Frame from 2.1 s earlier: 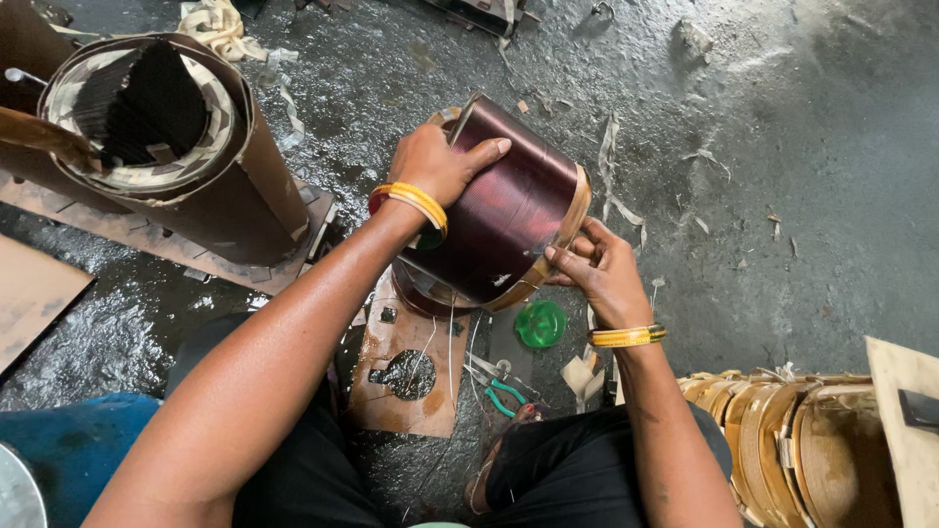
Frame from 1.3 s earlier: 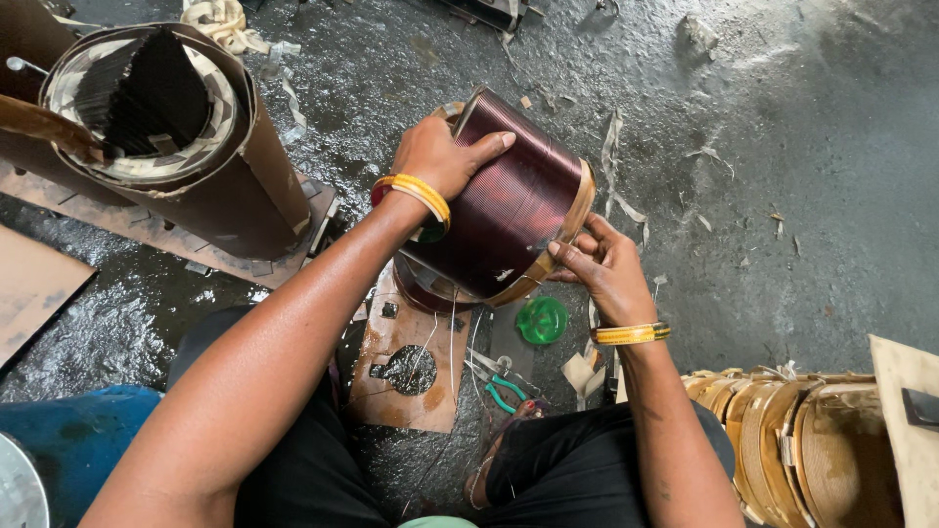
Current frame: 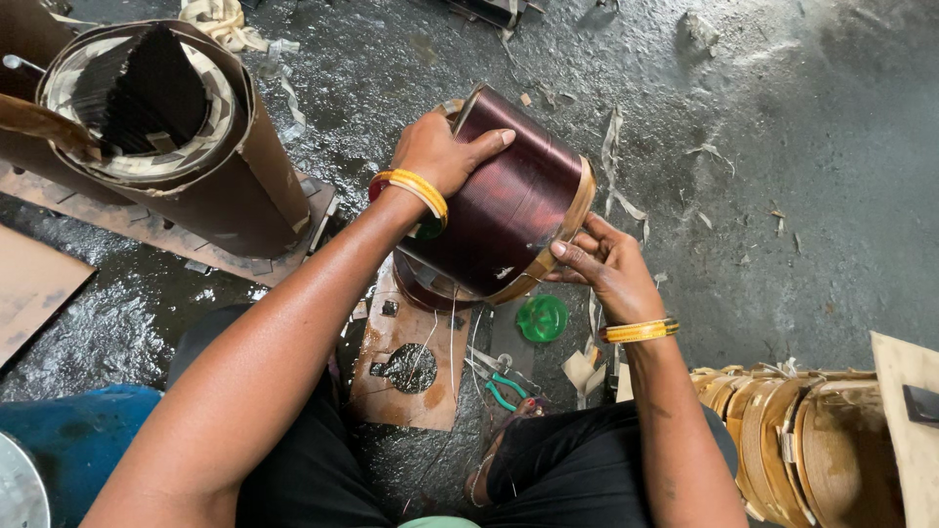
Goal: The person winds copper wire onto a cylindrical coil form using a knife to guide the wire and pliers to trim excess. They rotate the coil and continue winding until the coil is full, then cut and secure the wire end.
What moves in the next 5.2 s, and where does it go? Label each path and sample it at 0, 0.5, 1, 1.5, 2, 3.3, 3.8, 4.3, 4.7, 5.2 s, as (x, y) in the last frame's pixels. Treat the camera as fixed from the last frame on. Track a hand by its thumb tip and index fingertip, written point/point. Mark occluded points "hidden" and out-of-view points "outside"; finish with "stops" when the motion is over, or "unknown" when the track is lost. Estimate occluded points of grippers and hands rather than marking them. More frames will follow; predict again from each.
dark red copper wire coil: (499, 198) (498, 199) (493, 199) (486, 201) (480, 200) (487, 200) stops
left hand: (512, 136)/(487, 125) (507, 138)/(485, 123) (498, 140)/(451, 156) (484, 132)/(450, 161) (443, 107)/(449, 142) (463, 133)/(460, 159) (461, 135)/(457, 153) (462, 137)/(459, 155) stops
right hand: (556, 245)/(553, 212) (555, 247)/(551, 213) (547, 243)/(548, 217) (545, 240)/(531, 226) (540, 237)/(529, 221) (548, 235)/(534, 224) (545, 239)/(526, 229) (547, 242)/(528, 228) (538, 250)/(528, 228) (548, 239)/(544, 220)

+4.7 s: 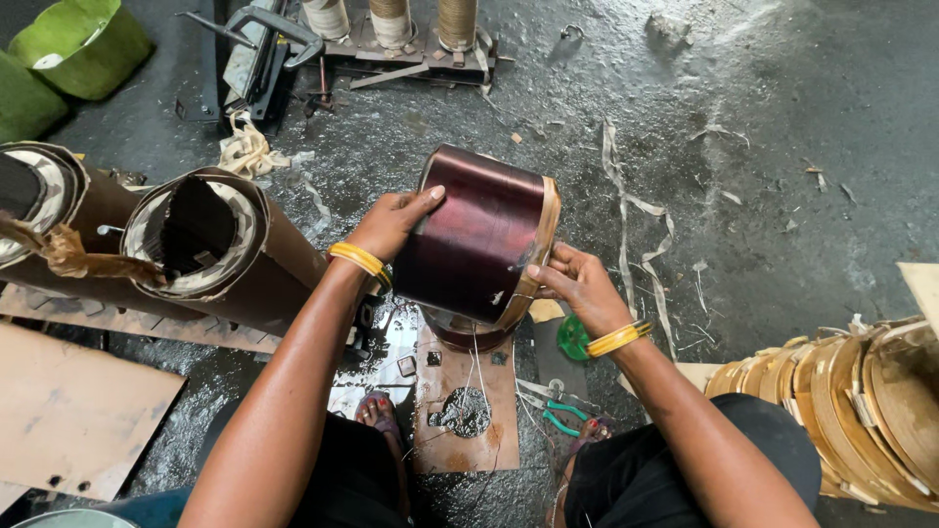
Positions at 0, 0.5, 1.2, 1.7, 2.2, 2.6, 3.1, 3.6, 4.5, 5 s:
dark red copper wire coil: (475, 238) (478, 236) (471, 250) (485, 229) (483, 231) (473, 254) (479, 219) (465, 265) (480, 245) (475, 244)
left hand: (439, 190)/(447, 209) (442, 194)/(447, 207) (429, 220)/(431, 234) (455, 185)/(449, 199) (461, 255)/(461, 221) (467, 187)/(463, 183) (460, 209)/(454, 199) (409, 216)/(434, 219) (429, 331)/(443, 310) (450, 224)/(458, 201)
right hand: (530, 268)/(520, 251) (538, 256)/(534, 241) (531, 276)/(533, 260) (543, 236)/(556, 235) (551, 320)/(540, 285) (553, 254)/(540, 242) (546, 269)/(535, 236) (538, 296)/(514, 261) (518, 339)/(515, 293) (537, 268)/(526, 233)

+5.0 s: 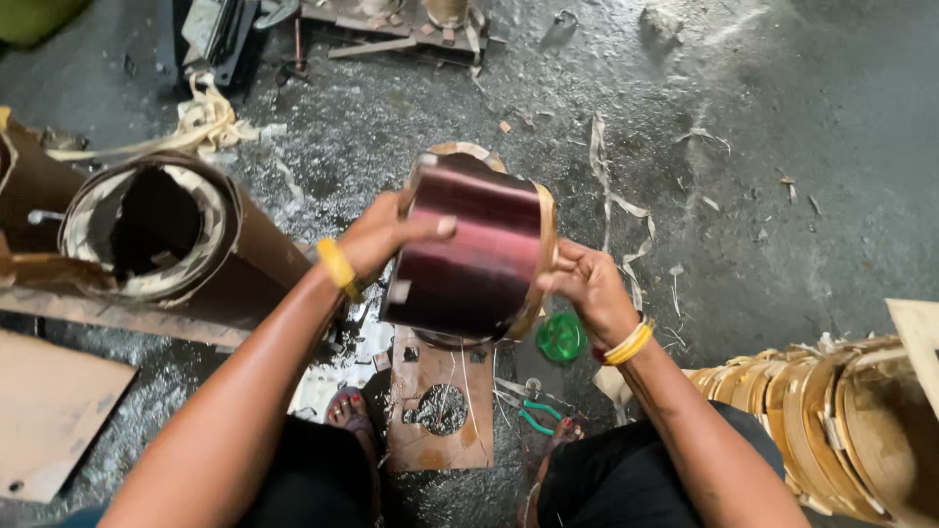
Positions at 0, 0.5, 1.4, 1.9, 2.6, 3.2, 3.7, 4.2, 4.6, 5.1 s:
left hand: (445, 231)/(453, 204) (450, 184)/(460, 171) (451, 181)/(460, 183) (453, 182)/(464, 182) (454, 182)/(465, 185) (456, 183)/(466, 187) (458, 183)/(467, 188) (456, 181)/(462, 188) (445, 182)/(414, 171) (457, 175)/(424, 156)
right hand: (534, 282)/(524, 244) (546, 255)/(534, 236) (529, 287)/(529, 236) (528, 291)/(526, 238) (530, 292)/(530, 241) (531, 291)/(532, 232) (531, 288)/(537, 223) (556, 306)/(545, 266) (562, 388)/(552, 369) (544, 390)/(537, 381)

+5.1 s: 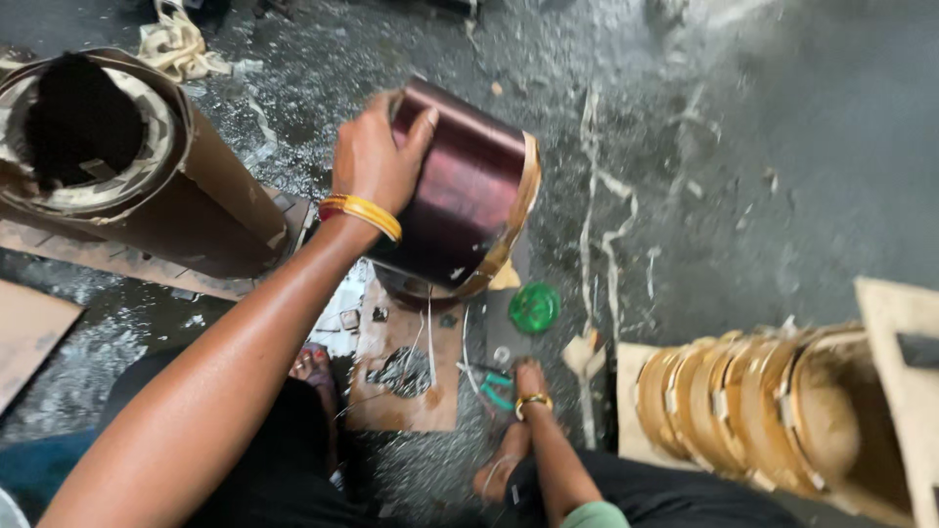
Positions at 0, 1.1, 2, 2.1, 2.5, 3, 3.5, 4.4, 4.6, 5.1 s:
small knife: (496, 370) (545, 287) (550, 276) (548, 275) (550, 288) (510, 199) (665, 191) (486, 273) (488, 266) (494, 279)
right hand: (512, 358)/(506, 348) (572, 328)/(578, 301) (571, 306)/(569, 282) (567, 303)/(565, 279) (555, 310)/(549, 303) (507, 228)/(529, 211) (623, 204)/(622, 216) (487, 273)/(519, 285) (488, 273)/(515, 287) (477, 290)/(512, 296)

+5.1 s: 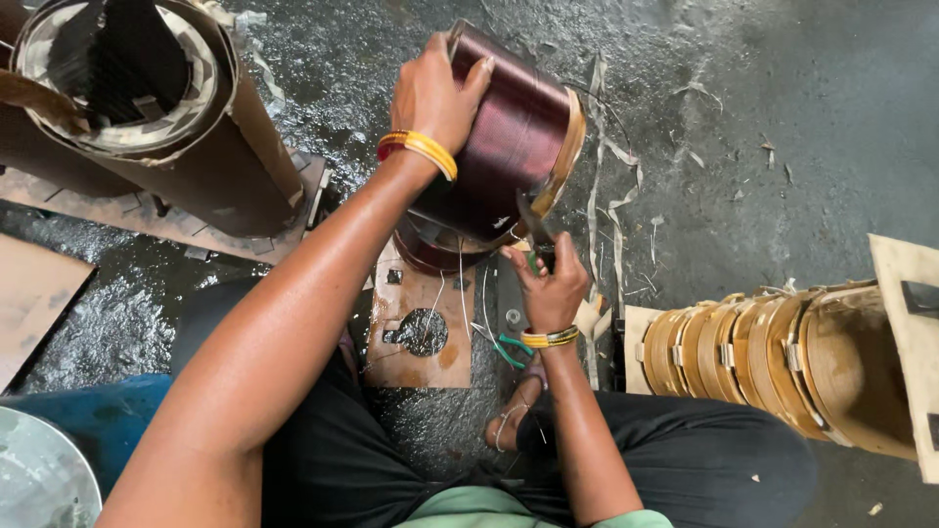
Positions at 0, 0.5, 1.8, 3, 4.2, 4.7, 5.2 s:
dark red copper wire coil: (496, 136) (503, 134) (514, 159) (483, 143) stops
small knife: (537, 230) (532, 222) (525, 322) hidden hidden hidden hidden
green-handled pliers: (503, 345) (503, 345) (503, 345) (508, 277) (500, 298) (503, 290) (502, 288)
left hand: (488, 61)/(454, 45) (493, 58)/(451, 47) (530, 91)/(506, 95) (477, 246)/(473, 261) (447, 258)/(429, 254) (441, 265)/(445, 241) (451, 264)/(453, 244)
right hand: (511, 245)/(543, 251) (519, 232)/(532, 250) (532, 316)/(531, 305) (504, 301)/(487, 293) (497, 318)/(489, 315) (500, 307)/(503, 290) (505, 300)/(515, 283)

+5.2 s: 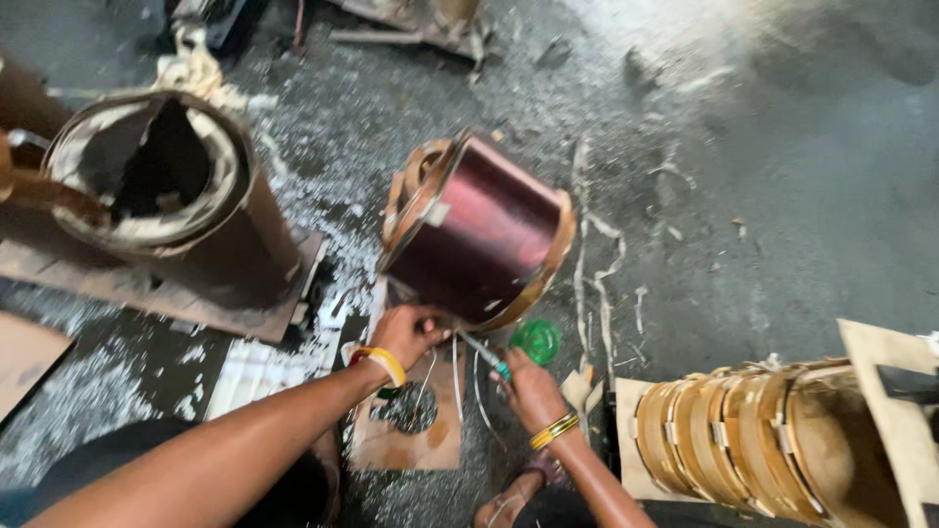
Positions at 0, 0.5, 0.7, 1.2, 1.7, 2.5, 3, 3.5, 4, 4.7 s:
dark red copper wire coil: (478, 232) (478, 232) (478, 232) (478, 232) (478, 232) (478, 232) (478, 232) (474, 237) (493, 214) (469, 230)
green-handled pliers: (494, 362) (488, 359) (491, 360) (481, 342) (481, 342) (475, 340) (478, 416) (614, 299) (579, 282) (589, 336)
left hand: (444, 338)/(447, 318) (458, 341)/(447, 343) (456, 344)/(447, 349) (461, 349)/(450, 357) (454, 345)/(443, 353) (438, 342)/(447, 358) (421, 346)/(414, 332) (494, 149)/(443, 175) (531, 197)/(495, 173) (456, 318)/(460, 273)
right hand: (498, 375)/(507, 357) (485, 373)/(497, 343) (486, 373)/(492, 343) (474, 355)/(488, 338) (469, 357)/(492, 350) (464, 351)/(484, 354) (479, 440)/(477, 431) (602, 289)/(594, 309) (552, 271)/(553, 272) (579, 306)/(566, 316)

